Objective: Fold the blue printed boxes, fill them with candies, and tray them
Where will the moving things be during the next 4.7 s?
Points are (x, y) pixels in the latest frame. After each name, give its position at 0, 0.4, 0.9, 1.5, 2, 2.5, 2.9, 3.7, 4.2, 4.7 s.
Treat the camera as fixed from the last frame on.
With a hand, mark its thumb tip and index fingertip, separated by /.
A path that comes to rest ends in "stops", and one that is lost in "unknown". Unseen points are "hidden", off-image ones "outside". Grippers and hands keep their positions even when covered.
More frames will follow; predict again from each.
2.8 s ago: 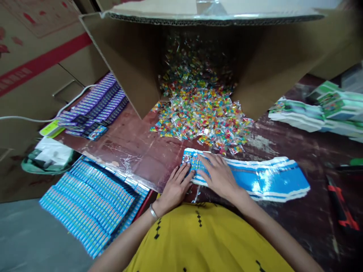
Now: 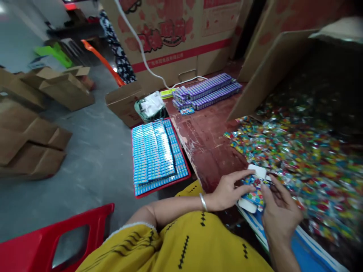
small blue printed box: (254, 190) (262, 191) (262, 195) (261, 192) (256, 195) (239, 170) (249, 178) (265, 185) (272, 183) (271, 193)
small clear candy packet: hidden hidden hidden hidden hidden (282, 182) (277, 171) (272, 174) hidden hidden
left hand: (256, 189)/(253, 170) (260, 194)/(255, 173) (259, 198)/(258, 182) (255, 196)/(257, 176) (254, 192)/(254, 179) (232, 174)/(230, 165) (245, 182)/(245, 176) (260, 185)/(260, 181) (263, 185)/(260, 166) (266, 191)/(258, 176)
right hand: (259, 184)/(270, 175) (267, 187)/(269, 179) (270, 189)/(268, 188) (265, 181)/(265, 186) (257, 188)/(257, 182) (287, 189)/(280, 183) (274, 178)/(271, 179) (286, 178)/(278, 177) (282, 184)/(277, 174) (275, 186)/(279, 184)

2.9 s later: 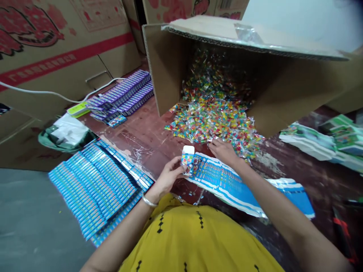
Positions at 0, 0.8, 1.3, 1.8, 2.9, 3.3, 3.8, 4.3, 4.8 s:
small blue printed box: (187, 162) (196, 162) (195, 159) (198, 168) (191, 163) (132, 128) (130, 130) stops
small clear candy packet: (210, 141) (199, 150) hidden hidden hidden hidden hidden hidden hidden
left hand: (188, 166)/(188, 160) (196, 164)/(197, 159) (195, 163)/(191, 148) (199, 166)/(192, 157) (187, 160)/(185, 155) (134, 130)/(133, 127) (173, 158)/(169, 154) (195, 178)/(188, 162) (202, 172)/(200, 157)
right hand: (211, 148)/(210, 149) (207, 148)/(204, 150) (205, 155)/(201, 149) (203, 159)/(205, 155) (197, 159)/(196, 152) (204, 164)/(203, 159) (209, 157)/(207, 156) (198, 156)/(195, 151) (204, 155)/(197, 153)

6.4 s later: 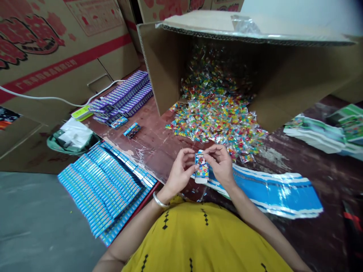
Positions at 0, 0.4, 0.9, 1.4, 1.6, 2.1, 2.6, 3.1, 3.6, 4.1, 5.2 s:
small blue printed box: (201, 166) (200, 167) (200, 169) (201, 154) (203, 156) (205, 160) (205, 164) (203, 162) (200, 161) (159, 141) (136, 132)
small clear candy packet: hidden hidden hidden (241, 146) (247, 140) (208, 150) hidden hidden hidden hidden hidden
left hand: (200, 166)/(195, 154) (199, 168)/(197, 153) (200, 167)/(200, 158) (199, 160)/(195, 151) (201, 163)/(200, 159) (205, 165)/(205, 158) (207, 168)/(204, 157) (204, 166)/(198, 154) (200, 163)/(198, 152) (163, 143)/(160, 142) (198, 176)/(192, 159)
right hand: (205, 155)/(208, 153) (202, 154)/(206, 157) (204, 161)/(202, 160) (241, 146)/(241, 146) (246, 140)/(245, 141) (212, 151)/(208, 153) (209, 158)/(208, 158) (204, 155)/(207, 154) (200, 171)/(199, 152) (195, 167)/(199, 142) (207, 152)/(204, 149)

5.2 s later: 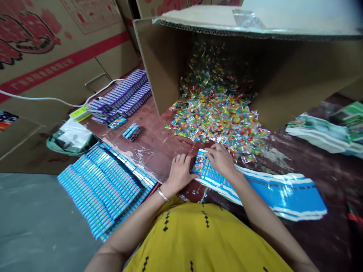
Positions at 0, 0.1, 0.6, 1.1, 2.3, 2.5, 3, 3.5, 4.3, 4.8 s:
small blue printed box: (199, 163) (198, 163) (201, 162) (195, 182) (195, 170) (194, 170) (191, 168) (193, 172) (194, 163) (194, 168)
left hand: (198, 177)/(192, 160) (198, 176)/(192, 159) (204, 175)/(198, 157) (195, 190)/(188, 170) (198, 174)/(202, 163) (196, 174)/(201, 163) (190, 169)/(197, 161) (195, 179)/(200, 167) (198, 167)/(195, 156) (196, 177)/(201, 165)
right hand: (207, 152)/(205, 150) (206, 152)/(203, 149) (207, 152)/(206, 155) (193, 170)/(196, 171) (203, 168)/(199, 151) (203, 169)/(198, 152) (203, 170)/(197, 156) (201, 175)/(200, 171) (198, 176)/(199, 166) (201, 177)/(194, 163)

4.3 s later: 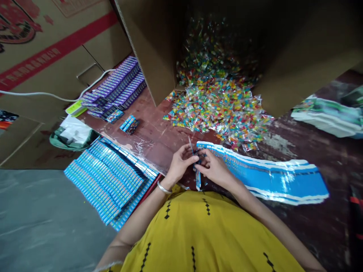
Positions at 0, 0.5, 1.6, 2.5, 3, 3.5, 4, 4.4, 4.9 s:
small blue printed box: (193, 153) (191, 159) (197, 153) (193, 158) (193, 159) (192, 142) (204, 148) (201, 147) (202, 153)
small clear candy packet: hidden hidden hidden hidden hidden (236, 134) (220, 130) (204, 137) hidden
left hand: (197, 157)/(194, 146) (194, 167)/(200, 155) (198, 154)/(195, 141) (197, 156)/(190, 143) (195, 155)/(193, 145) (190, 148)/(185, 140) (202, 156)/(200, 151) (202, 155)/(195, 140) (205, 157)/(202, 144)
right hand: (197, 166)/(198, 157) (200, 166)/(192, 153) (201, 148)/(199, 138) (196, 144)/(199, 144) (197, 150)/(195, 148) (234, 134)/(241, 131) (228, 128)/(227, 127) (209, 139)/(206, 134) (206, 147)/(205, 144)

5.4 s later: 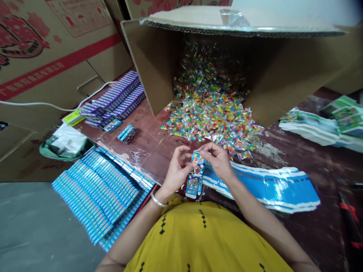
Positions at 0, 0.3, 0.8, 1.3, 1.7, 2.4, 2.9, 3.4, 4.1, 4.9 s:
small blue printed box: (198, 162) (198, 163) (192, 158) (135, 137) (133, 135) stops
small blue printed box: (194, 186) (194, 186) (194, 186) (194, 186) (194, 186) (194, 182) (186, 165) (187, 162) (192, 171) (191, 171)
left hand: (198, 163)/(191, 151) (198, 165)/(193, 148) (192, 158)/(187, 146) (141, 141)/(139, 139) (142, 140)/(134, 134) (193, 185)/(186, 168) (192, 170)/(193, 157) (189, 166)/(191, 161) (193, 171)/(192, 160) (193, 172)/(186, 157)
right hand: (201, 153)/(203, 153) (199, 150)/(201, 152) (191, 173)/(191, 147) (191, 164)/(191, 143) (203, 161)/(202, 148) (194, 167)/(197, 165) (195, 161)/(190, 157) (195, 163)/(196, 157) (195, 159)/(196, 161) (193, 157)/(198, 159)

